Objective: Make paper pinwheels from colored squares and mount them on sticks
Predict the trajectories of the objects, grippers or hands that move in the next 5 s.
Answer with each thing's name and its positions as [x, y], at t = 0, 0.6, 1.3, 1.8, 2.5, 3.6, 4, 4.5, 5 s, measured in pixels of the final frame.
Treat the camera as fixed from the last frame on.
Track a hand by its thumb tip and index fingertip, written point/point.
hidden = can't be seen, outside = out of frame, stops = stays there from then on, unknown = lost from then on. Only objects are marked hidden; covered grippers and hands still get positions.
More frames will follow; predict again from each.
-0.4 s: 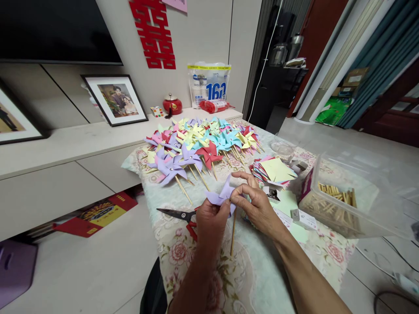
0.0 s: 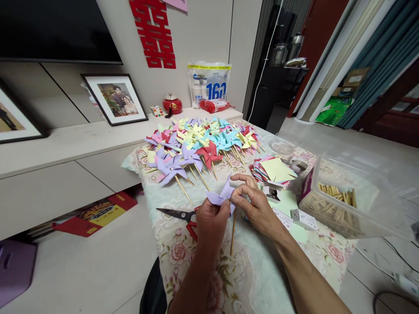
purple paper pinwheel: [223, 196] [223, 197] [226, 198] [227, 199] [228, 199] [232, 202] [262, 181] [273, 183] [254, 197]
right hand: [232, 195]/[234, 203] [232, 195]/[234, 203] [230, 197]/[232, 195] [230, 196]/[232, 195] [238, 187]/[239, 172] [232, 202]/[236, 202] [268, 179]/[266, 174] [279, 181]/[273, 176] [258, 194]/[256, 193]

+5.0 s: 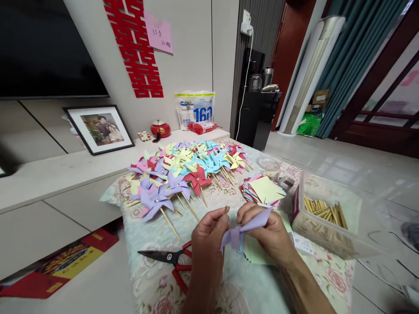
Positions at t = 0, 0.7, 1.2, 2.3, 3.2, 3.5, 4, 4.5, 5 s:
purple paper pinwheel: [244, 229] [247, 238] [251, 235] [248, 234] [250, 231] [250, 231] [251, 225] [237, 216] [231, 215]
left hand: [230, 214]/[228, 209] [235, 222]/[238, 218] [238, 226]/[243, 223] [236, 227]/[240, 225] [236, 230]/[242, 227] [236, 231]/[242, 227] [233, 233]/[244, 224] [242, 221]/[237, 221] [240, 225]/[233, 221]
right hand: [246, 228]/[244, 226] [247, 224]/[239, 230] [250, 223]/[243, 225] [249, 224]/[243, 229] [249, 223]/[241, 221] [248, 222]/[242, 222] [250, 218]/[245, 221] [243, 214]/[241, 201] [245, 209]/[237, 203]

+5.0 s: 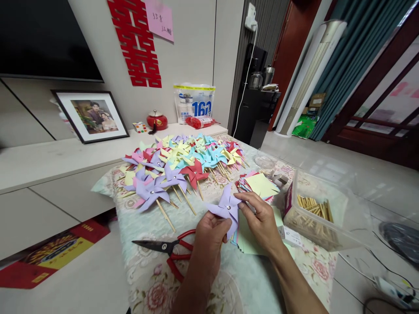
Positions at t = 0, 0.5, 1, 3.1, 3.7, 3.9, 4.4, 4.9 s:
purple paper pinwheel: [227, 208] [229, 208] [240, 208] [197, 194] [219, 163] [213, 163] [209, 167] [209, 166]
wooden stick: hidden hidden hidden [212, 216] [226, 181] [220, 178] [215, 180] [215, 180]
small metal pin: [228, 208] [229, 207] hidden [198, 193] [220, 163] hidden hidden hidden
left hand: [235, 218]/[228, 214] [233, 221]/[230, 215] [229, 225]/[235, 215] [212, 202]/[209, 203] [224, 213]/[220, 205] [224, 217]/[223, 208] [228, 221]/[225, 212] [226, 220]/[225, 212]
right hand: [241, 203]/[233, 197] [244, 203]/[236, 196] [239, 204]/[241, 205] [218, 227]/[219, 231] [229, 192]/[230, 198] [224, 186]/[224, 190] [215, 186]/[218, 183] [221, 186]/[222, 187]

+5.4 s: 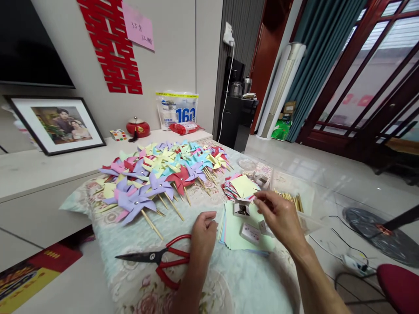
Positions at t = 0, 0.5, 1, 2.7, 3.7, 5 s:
right hand: [257, 200]/[254, 198] [261, 190]/[255, 189] [252, 199]/[246, 192] unknown

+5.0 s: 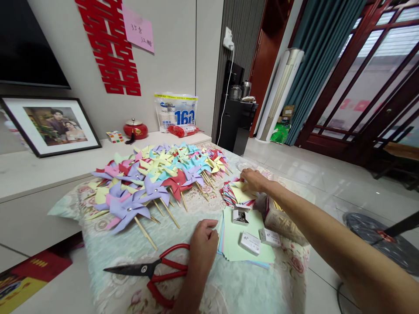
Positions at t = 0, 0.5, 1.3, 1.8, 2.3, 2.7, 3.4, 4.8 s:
yellow paper square: [241, 192] [246, 191] outside outside outside outside outside outside
left hand: [215, 232]/[217, 224] [216, 232]/[217, 225] outside outside outside outside outside outside
right hand: [241, 187]/[241, 181] [248, 185]/[245, 180] outside outside outside outside outside outside

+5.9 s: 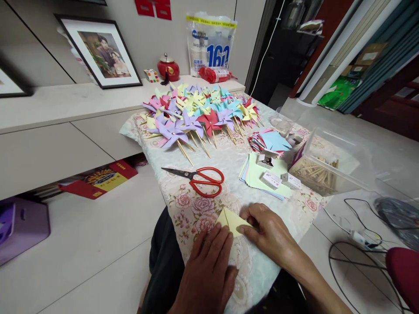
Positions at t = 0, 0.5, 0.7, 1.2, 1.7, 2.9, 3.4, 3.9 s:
yellow paper square: [231, 222] [232, 214] [235, 217] [240, 220] [242, 217] [236, 218] [239, 220] [240, 225]
left hand: [230, 261]/[235, 237] [216, 236]/[223, 221] [220, 228]/[227, 217] [223, 224]/[231, 217] [229, 227]/[236, 217] [231, 226]/[232, 232] [235, 226]/[231, 225] [233, 224]/[231, 231]
right hand: [242, 226]/[244, 222] [243, 223]/[253, 230] [242, 228]/[251, 234] [243, 232]/[237, 199] [237, 227]/[241, 192] [237, 220]/[239, 193] [240, 214]/[242, 189] [242, 215]/[242, 191]

